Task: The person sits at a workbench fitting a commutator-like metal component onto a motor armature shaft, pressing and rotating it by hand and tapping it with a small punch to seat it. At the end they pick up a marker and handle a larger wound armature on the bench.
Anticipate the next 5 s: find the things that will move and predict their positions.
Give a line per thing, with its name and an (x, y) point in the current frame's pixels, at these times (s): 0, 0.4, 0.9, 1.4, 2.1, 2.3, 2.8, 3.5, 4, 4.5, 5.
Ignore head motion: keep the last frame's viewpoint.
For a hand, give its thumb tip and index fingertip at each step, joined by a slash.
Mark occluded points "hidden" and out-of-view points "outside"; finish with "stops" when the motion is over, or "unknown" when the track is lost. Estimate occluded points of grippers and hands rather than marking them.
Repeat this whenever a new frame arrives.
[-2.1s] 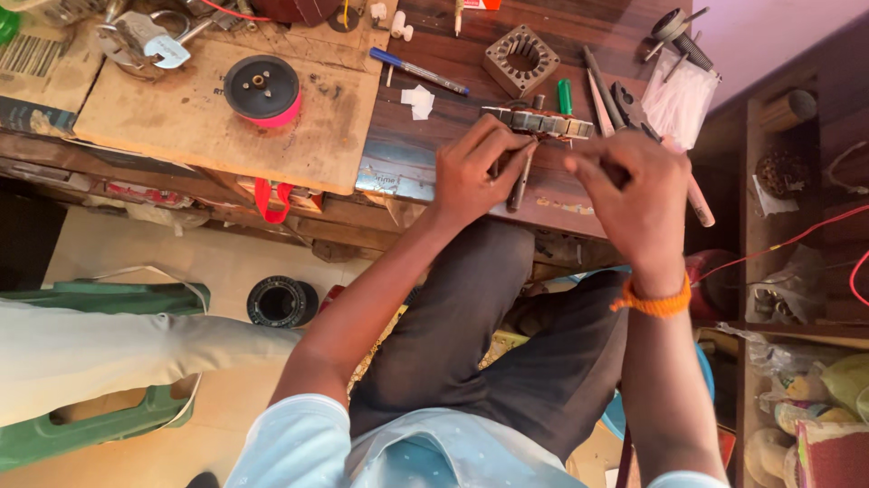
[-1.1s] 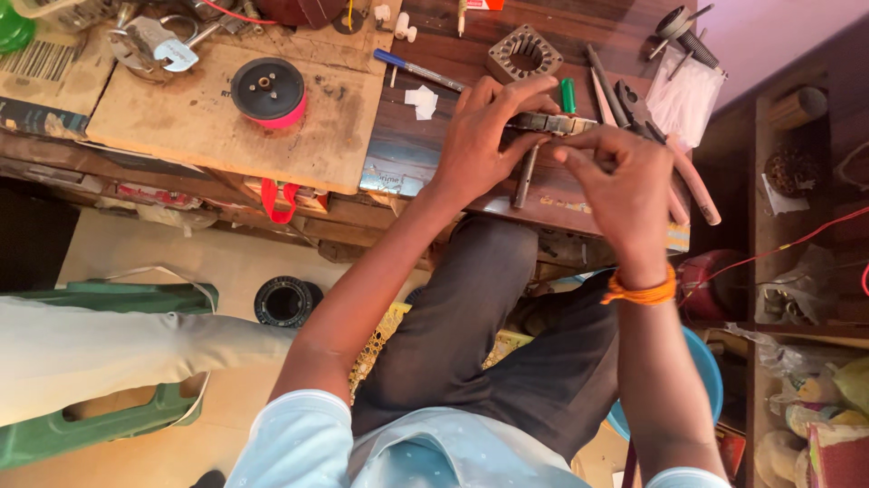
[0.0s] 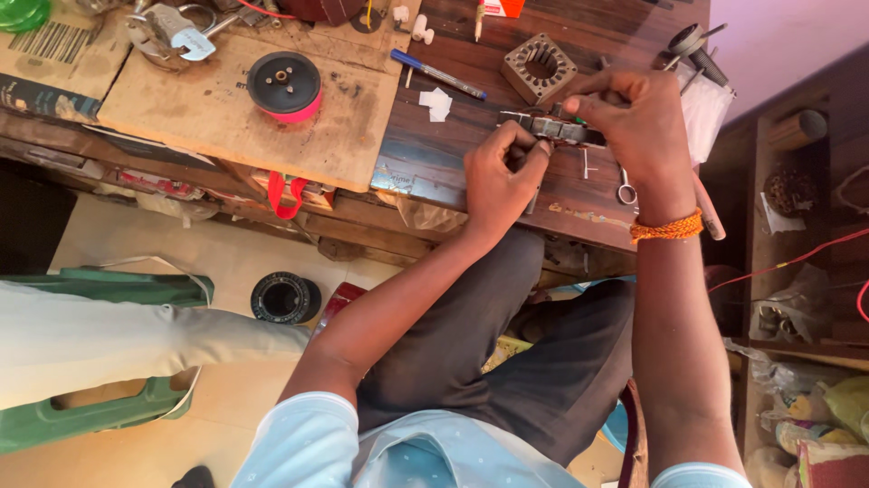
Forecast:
left hand: (543, 143)/(529, 155) (555, 145)/(546, 136) (558, 152)/(573, 97) (541, 167)/(553, 158) (541, 143)/(527, 153) (561, 152)/(568, 114) (559, 150)/(573, 112) (546, 148)/(531, 158) (548, 142)/(537, 154) (563, 154)/(575, 83) (560, 153)/(569, 94)
right hand: (570, 104)/(571, 94) (583, 96)/(588, 94) (589, 160)/(592, 151) (568, 204)/(578, 195) (571, 96)/(579, 89) (592, 104)/(602, 98) (566, 159)/(574, 154) (602, 137)/(610, 131) (573, 88)/(581, 84) (600, 141)/(603, 139) (588, 148)/(591, 146)

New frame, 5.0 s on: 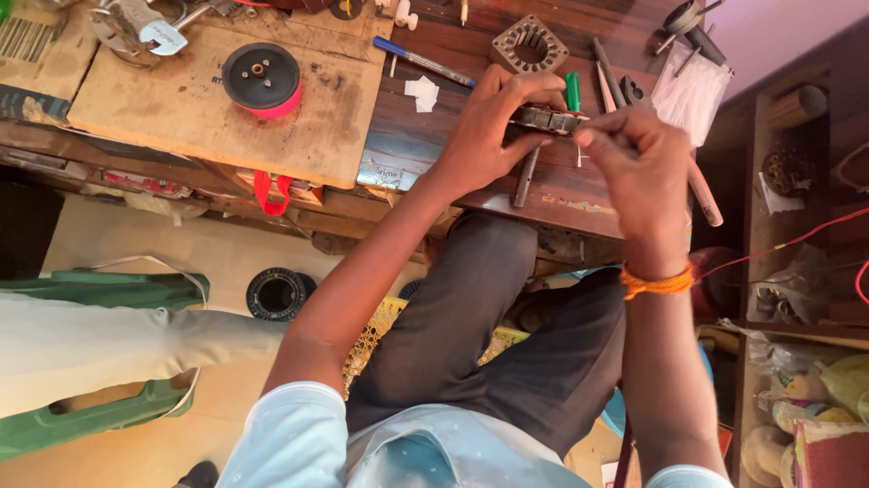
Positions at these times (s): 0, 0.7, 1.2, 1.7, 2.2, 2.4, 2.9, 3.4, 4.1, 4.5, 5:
round copper-wound armature with shaft: (545, 119) (550, 121) (545, 113) (551, 85) (549, 106) (545, 115) (546, 111) (542, 114) (551, 114) (559, 117) (538, 113)
left hand: (550, 141)/(556, 80) (553, 140)/(558, 95) (529, 146)/(516, 25) (508, 171)/(489, 47) (525, 174)/(536, 100) (520, 160)/(551, 152) (535, 146)/(531, 139) (536, 131)/(523, 140) (553, 147)/(560, 53) (536, 146)/(565, 129) (527, 143)/(519, 146)
right hand: (579, 136)/(581, 133) (555, 157)/(559, 147) (560, 170)/(566, 163) (554, 193)/(550, 184) (546, 191)/(546, 185) (540, 190)/(541, 181) (573, 185)/(579, 171) (563, 81)/(569, 70) (571, 144)/(575, 131) (547, 189)/(551, 183) (566, 120)/(576, 113)

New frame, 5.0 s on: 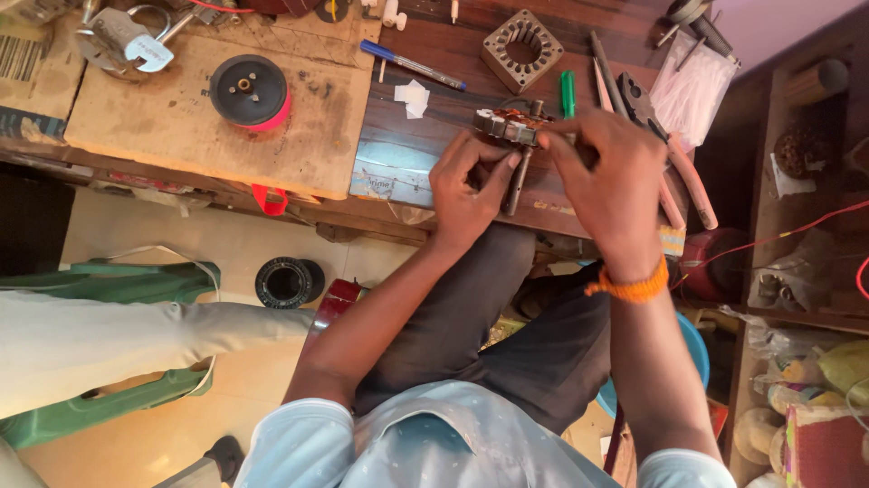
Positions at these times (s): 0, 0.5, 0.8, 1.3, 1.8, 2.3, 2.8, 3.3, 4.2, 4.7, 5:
round copper-wound armature with shaft: (524, 127) (549, 135) (540, 136) (535, 129) (529, 126) (535, 128) (544, 136) (540, 131) (550, 139) (552, 139) (535, 131)
left hand: (514, 157)/(506, 160) (538, 155)/(536, 126) (536, 157)/(538, 87) (526, 168)/(534, 159) (519, 147)/(509, 158) (529, 147)/(520, 143) (536, 154)/(538, 88) (527, 164)/(537, 158) (543, 154)/(540, 119) (541, 164)/(553, 128) (529, 160)/(516, 164)
right hand: (550, 140)/(560, 133) (585, 95)/(595, 88) (587, 152)/(591, 146) (545, 209)/(550, 203) (558, 94)/(566, 88) (584, 85)/(585, 78) (585, 176)/(591, 169) (550, 206)/(554, 197) (588, 106)/(591, 103) (541, 181)/(546, 173) (559, 212)/(564, 201)

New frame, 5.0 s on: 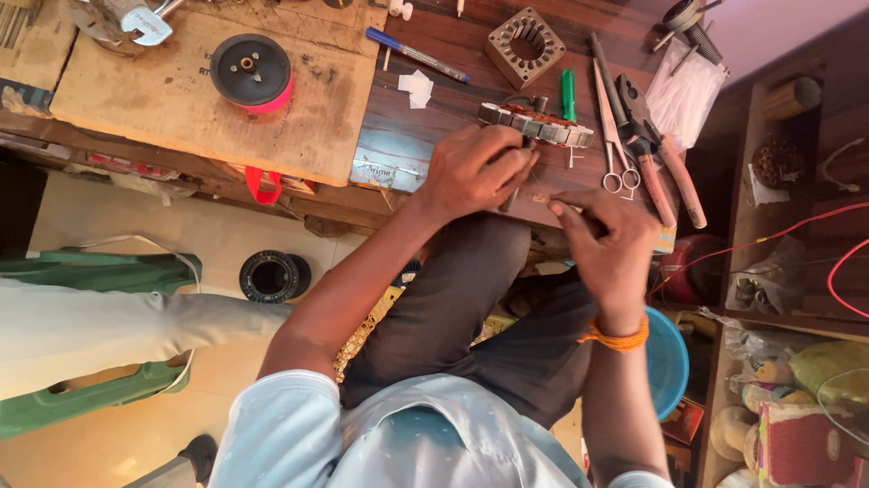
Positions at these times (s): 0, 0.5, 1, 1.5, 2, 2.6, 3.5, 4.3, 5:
left hand: (531, 153)/(518, 156) (527, 139)/(509, 152) (547, 151)/(555, 88) (533, 161)/(540, 153) (529, 141)/(516, 154) (548, 152)/(555, 89) (522, 145)/(509, 149) (539, 150)/(554, 96) (530, 153)/(518, 155)
right hand: (558, 205)/(564, 194) (554, 84)/(561, 78) (600, 144)/(601, 139) (543, 195)/(566, 205) (552, 99)/(562, 94) (589, 141)/(594, 136) (560, 121)/(570, 113) (594, 165)/(597, 159) (578, 189)/(585, 179)

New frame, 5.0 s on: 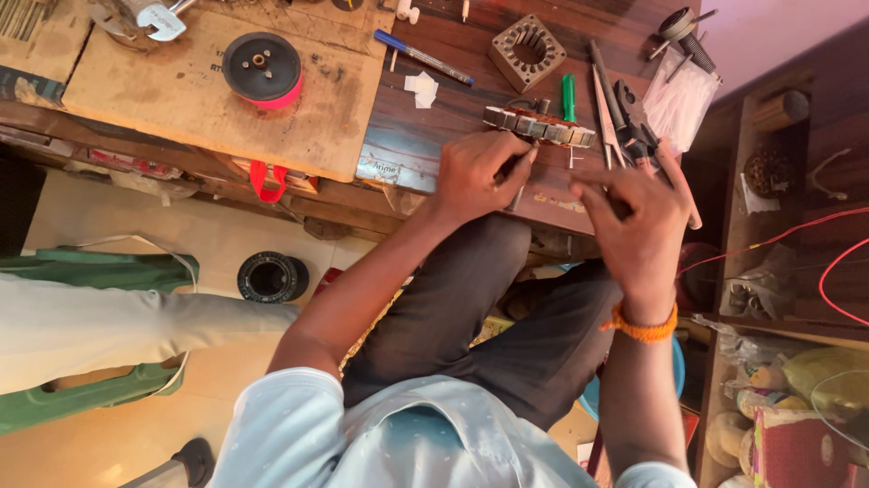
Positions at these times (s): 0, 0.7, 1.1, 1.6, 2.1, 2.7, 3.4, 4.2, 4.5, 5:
round copper-wound armature with shaft: (540, 127) (558, 133) (545, 132) (542, 132) (546, 127) (536, 126) (556, 133) (549, 133) (541, 127) (536, 128)
left hand: (532, 152)/(521, 153) (553, 154)/(554, 120) (548, 152)/(558, 98) (545, 151)/(555, 112) (541, 171)/(546, 156) (530, 141)/(514, 147) (539, 148)/(550, 119) (526, 162)/(553, 152) (538, 156)/(529, 152) (528, 141)/(515, 153)
right hand: (578, 186)/(585, 177) (596, 105)/(599, 100) (571, 156)/(578, 153) (577, 144)/(581, 144) (543, 195)/(553, 192) (548, 98)/(560, 88) (576, 92)/(582, 88) (537, 191)/(542, 189) (574, 187)/(583, 178) (565, 93)/(571, 85)

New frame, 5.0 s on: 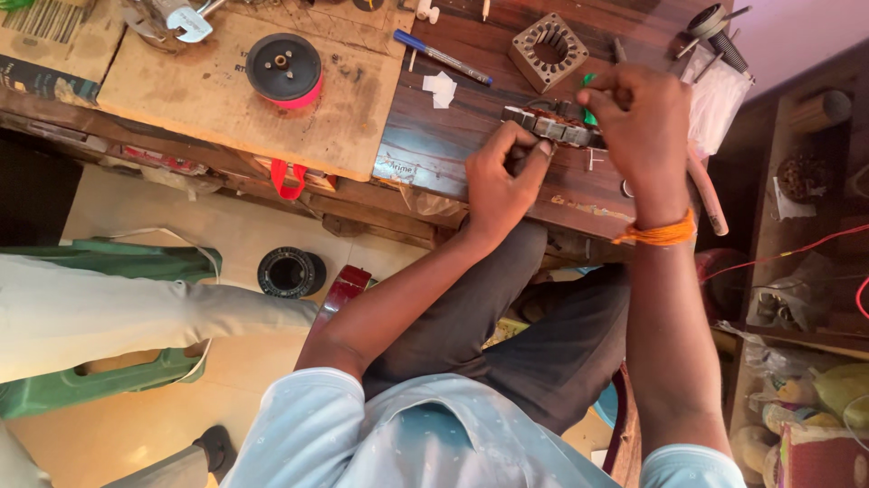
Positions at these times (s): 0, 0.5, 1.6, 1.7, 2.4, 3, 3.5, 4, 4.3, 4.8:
round copper-wound armature with shaft: (555, 129) (564, 134) (558, 127) (559, 128) (559, 127) (564, 133) (559, 129) (557, 125) (570, 134) (572, 137)
left hand: (546, 143)/(533, 154) (569, 154)/(578, 86) (556, 177)/(558, 163) (555, 174)/(549, 164) (556, 145)/(541, 147) (560, 151)/(570, 97) (560, 155)/(548, 155) (552, 142)/(534, 149) (568, 156)/(573, 114) (563, 153)/(584, 115)
right hand: (586, 93)/(592, 85) (594, 158)/(602, 153) (569, 219)/(574, 196) (575, 207)/(581, 188) (600, 85)/(605, 78) (577, 169)/(582, 160) (582, 201)/(586, 188) (581, 90)/(587, 87) (619, 118)/(623, 117) (559, 176)/(565, 169)

